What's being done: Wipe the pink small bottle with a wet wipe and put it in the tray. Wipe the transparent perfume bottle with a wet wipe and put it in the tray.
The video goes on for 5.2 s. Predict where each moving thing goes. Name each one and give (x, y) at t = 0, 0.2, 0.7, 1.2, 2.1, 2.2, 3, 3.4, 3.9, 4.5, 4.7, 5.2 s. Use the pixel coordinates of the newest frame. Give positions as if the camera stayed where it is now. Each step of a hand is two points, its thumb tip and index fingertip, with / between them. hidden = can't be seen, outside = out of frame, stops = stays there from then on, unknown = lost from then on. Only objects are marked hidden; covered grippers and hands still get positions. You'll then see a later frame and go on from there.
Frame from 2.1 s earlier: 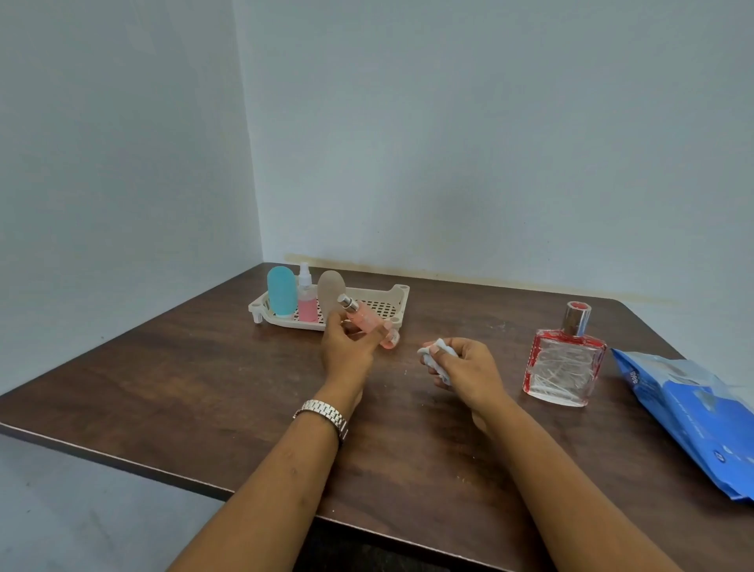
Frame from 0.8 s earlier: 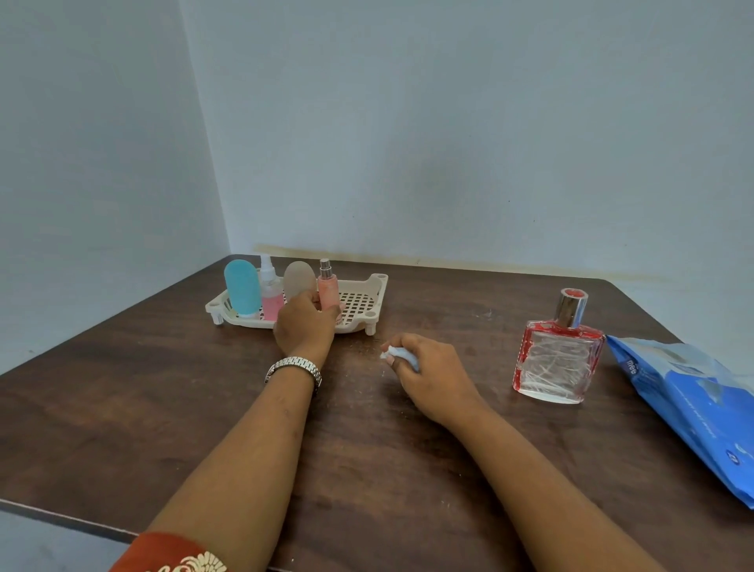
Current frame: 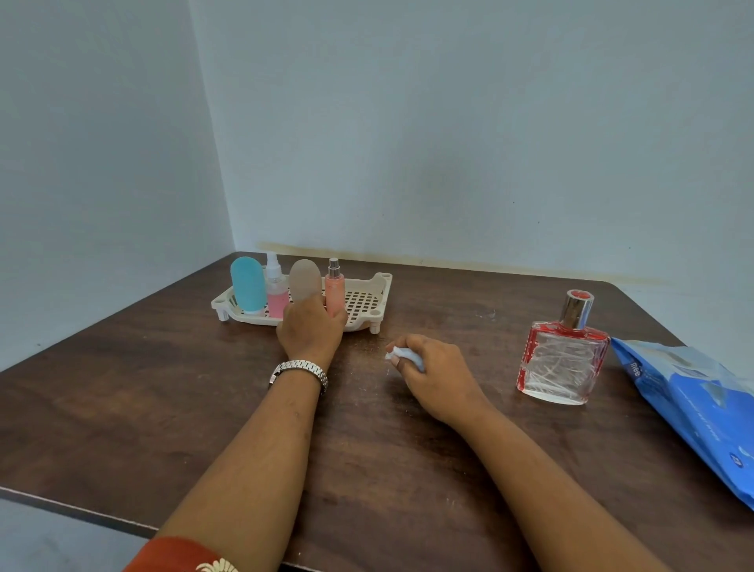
white wet wipe: (406, 356) (406, 356) (409, 349) (424, 331) (419, 336) (417, 337) (419, 336) (605, 291) (605, 372) (476, 349) (465, 349) (437, 277)
transparent perfume bottle with red trim: (563, 359) (563, 359) (563, 359) (563, 359) (563, 359) (563, 359) (563, 359) (563, 359) (568, 360) (435, 354) (419, 355) (418, 355)
left hand: (343, 304)/(328, 307) (342, 304)/(328, 310) (343, 295)/(319, 288) (348, 288)/(320, 283) (349, 306)/(324, 306) (351, 306)/(325, 307) (338, 310)/(309, 312) (414, 305)/(416, 309) (564, 361)/(543, 330) (427, 348)/(418, 325) (414, 349)/(402, 324) (419, 311)/(427, 299)
right hand: (392, 350)/(384, 344) (390, 350)/(385, 344) (398, 348)/(389, 335) (416, 333)/(413, 322) (409, 336)/(403, 327) (408, 337)/(402, 329) (410, 338)/(404, 326) (596, 296)/(604, 267) (608, 374)/(595, 349) (484, 356)/(463, 332) (475, 356)/(449, 329) (429, 276)/(417, 265)

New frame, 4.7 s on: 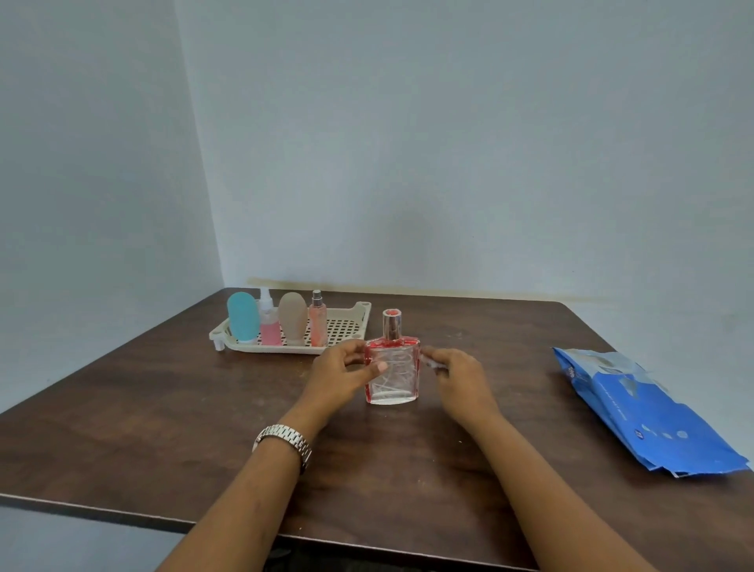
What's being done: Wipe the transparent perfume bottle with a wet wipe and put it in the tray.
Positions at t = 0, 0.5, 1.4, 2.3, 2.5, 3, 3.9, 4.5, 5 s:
white wet wipe: (432, 362) (403, 302) (396, 318) (399, 325) (399, 321) (402, 322) (409, 320) (413, 325) (390, 335)
left hand: (389, 363)/(379, 343) (392, 331)/(398, 321) (396, 328)/(402, 319) (388, 335)/(396, 319) (386, 334)/(396, 320) (393, 336)/(403, 338) (401, 329)/(400, 306) (389, 323)/(392, 306) (369, 320)/(378, 305)
right hand: (440, 367)/(418, 346) (397, 302)/(387, 294) (402, 321)/(388, 307) (375, 335)/(380, 307) (384, 318)/(381, 314) (391, 325)/(394, 308) (403, 315)/(394, 305) (392, 319)/(396, 312) (388, 339)/(387, 339)

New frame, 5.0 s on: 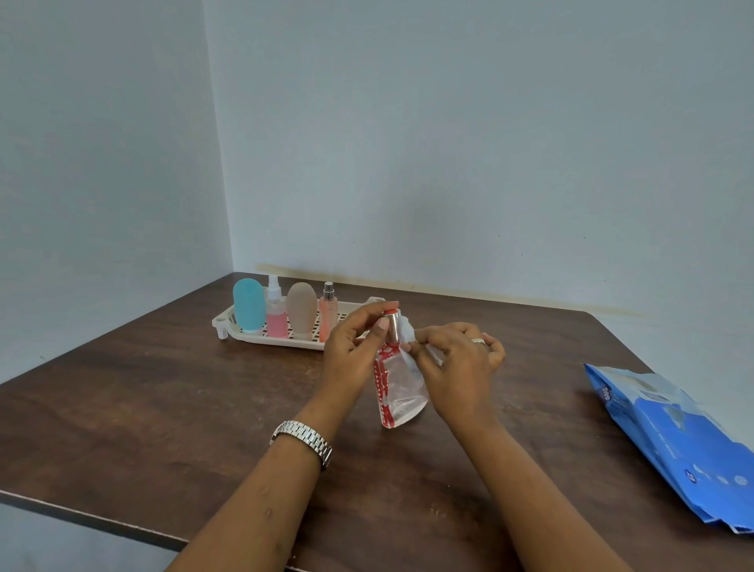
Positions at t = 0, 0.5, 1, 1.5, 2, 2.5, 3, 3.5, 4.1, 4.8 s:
white wet wipe: (408, 337) (417, 333) (395, 332) (418, 333) (399, 358) (404, 386) (404, 395) (421, 362) (402, 338) (412, 351)
left hand: (385, 319)/(397, 304) (395, 321)/(410, 309) (389, 336)/(423, 320) (374, 335)/(408, 313) (374, 329)/(408, 314) (402, 321)/(408, 319) (390, 316)/(402, 320) (398, 321)/(407, 317) (395, 316)/(412, 317) (390, 317)/(406, 319)
right hand: (405, 342)/(403, 342) (416, 317)/(401, 333) (384, 330)/(384, 323) (397, 326)/(412, 320) (384, 346)/(380, 350) (394, 384)/(380, 371) (387, 395)/(383, 387) (424, 360)/(400, 337) (424, 349)/(405, 319) (421, 362)/(408, 340)

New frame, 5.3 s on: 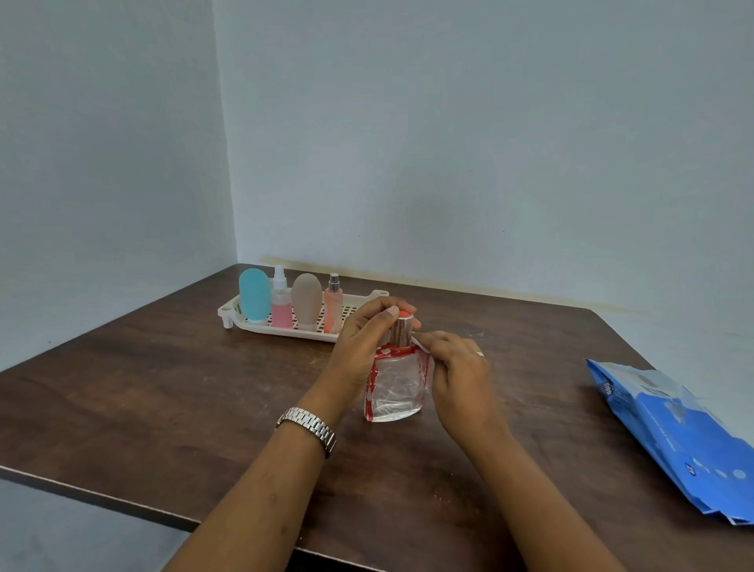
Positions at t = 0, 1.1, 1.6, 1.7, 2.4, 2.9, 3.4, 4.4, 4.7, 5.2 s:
white wet wipe: (423, 351) (411, 386) (428, 390) (436, 385) (425, 387) (410, 409) (407, 400) (391, 399) (406, 406) (430, 358)
transparent perfume bottle with red trim: (396, 377) (367, 368) (365, 369) (365, 369) (367, 371) (369, 372) (367, 369) (373, 358) (375, 360) (392, 387)
left hand: (396, 307)/(413, 312) (330, 299)/(349, 299) (334, 307)/(343, 310) (333, 310)/(341, 310) (316, 325)/(324, 322) (311, 329)/(321, 326) (322, 322)/(338, 321) (343, 304)/(344, 306) (335, 310)/(341, 312) (362, 317)/(377, 316)
right hand: (426, 349)/(409, 331) (411, 386)/(391, 376) (429, 375)/(416, 380) (439, 367)/(426, 362) (434, 373)/(427, 365) (406, 391)/(405, 387) (394, 385)/(386, 379) (386, 391)/(374, 383) (406, 396)/(393, 397) (431, 362)/(418, 344)

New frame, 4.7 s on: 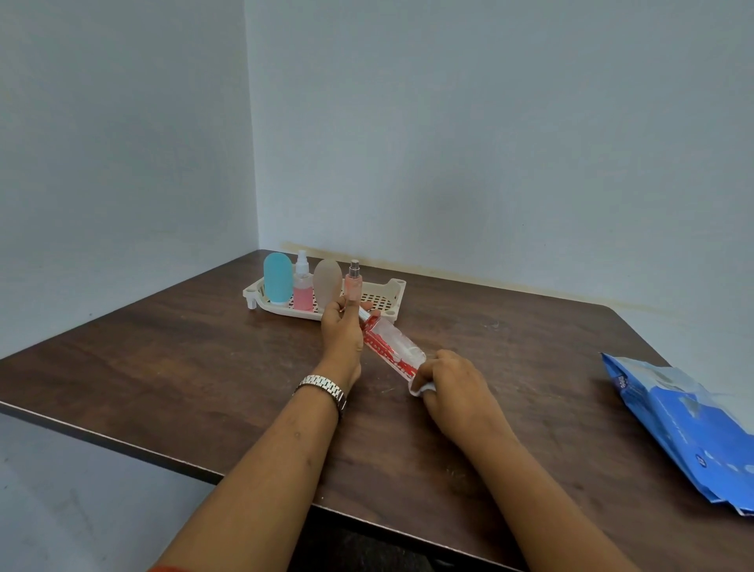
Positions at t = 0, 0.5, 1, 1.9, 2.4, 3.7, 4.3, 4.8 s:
white wet wipe: (422, 388) (446, 344) (395, 344) (412, 345) (430, 342) (431, 349) (451, 392) (452, 403)
transparent perfume bottle with red trim: (392, 344) (408, 370) (405, 377) (410, 371) (412, 371) (409, 370) (405, 373) (402, 380)
left hand: (356, 294)/(361, 298) (381, 302)/(396, 302) (383, 301)/(402, 302) (381, 303)/(396, 299) (381, 302)/(394, 298) (375, 303)/(388, 299) (373, 308)/(383, 306) (385, 313)/(396, 322)
right hand: (421, 379)/(409, 379) (447, 347)/(435, 330) (412, 381)/(385, 350) (440, 354)/(407, 342) (444, 351)/(421, 329) (449, 365)/(420, 341) (478, 400)/(438, 384) (437, 418)/(426, 367)

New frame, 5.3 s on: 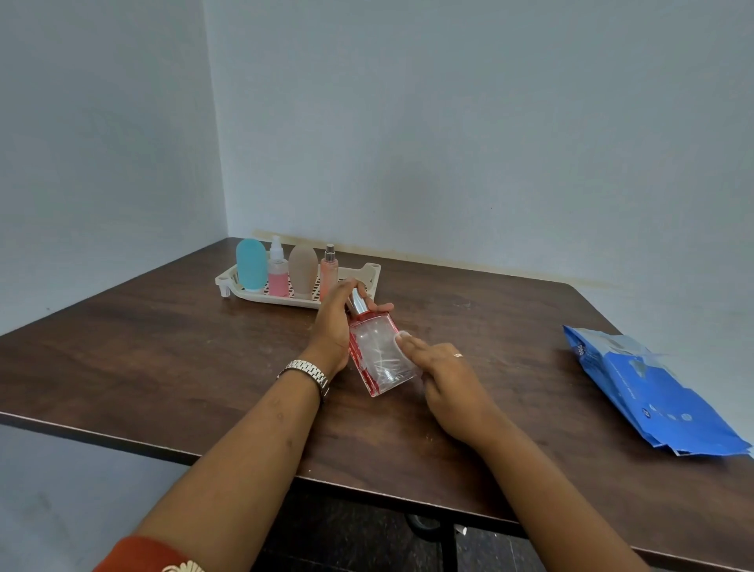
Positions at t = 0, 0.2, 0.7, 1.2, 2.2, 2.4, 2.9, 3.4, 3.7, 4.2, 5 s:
white wet wipe: (403, 341) (398, 341) (393, 355) (402, 361) (370, 354) (378, 352) (372, 341) (382, 392) (368, 345) (386, 335) (417, 370)
left hand: (356, 282)/(365, 294) (356, 283)/(365, 296) (350, 282)/(359, 294) (340, 273)/(354, 291) (335, 267)/(355, 293) stops
right hand: (417, 367)/(393, 330) (425, 367)/(390, 332) (435, 382)/(383, 349) (436, 378)/(389, 350) (411, 384)/(351, 354) (415, 379)/(366, 349) (402, 378)/(362, 346) (386, 408)/(376, 413) (405, 377)/(354, 349) (407, 385)/(372, 331) (427, 361)/(410, 343)

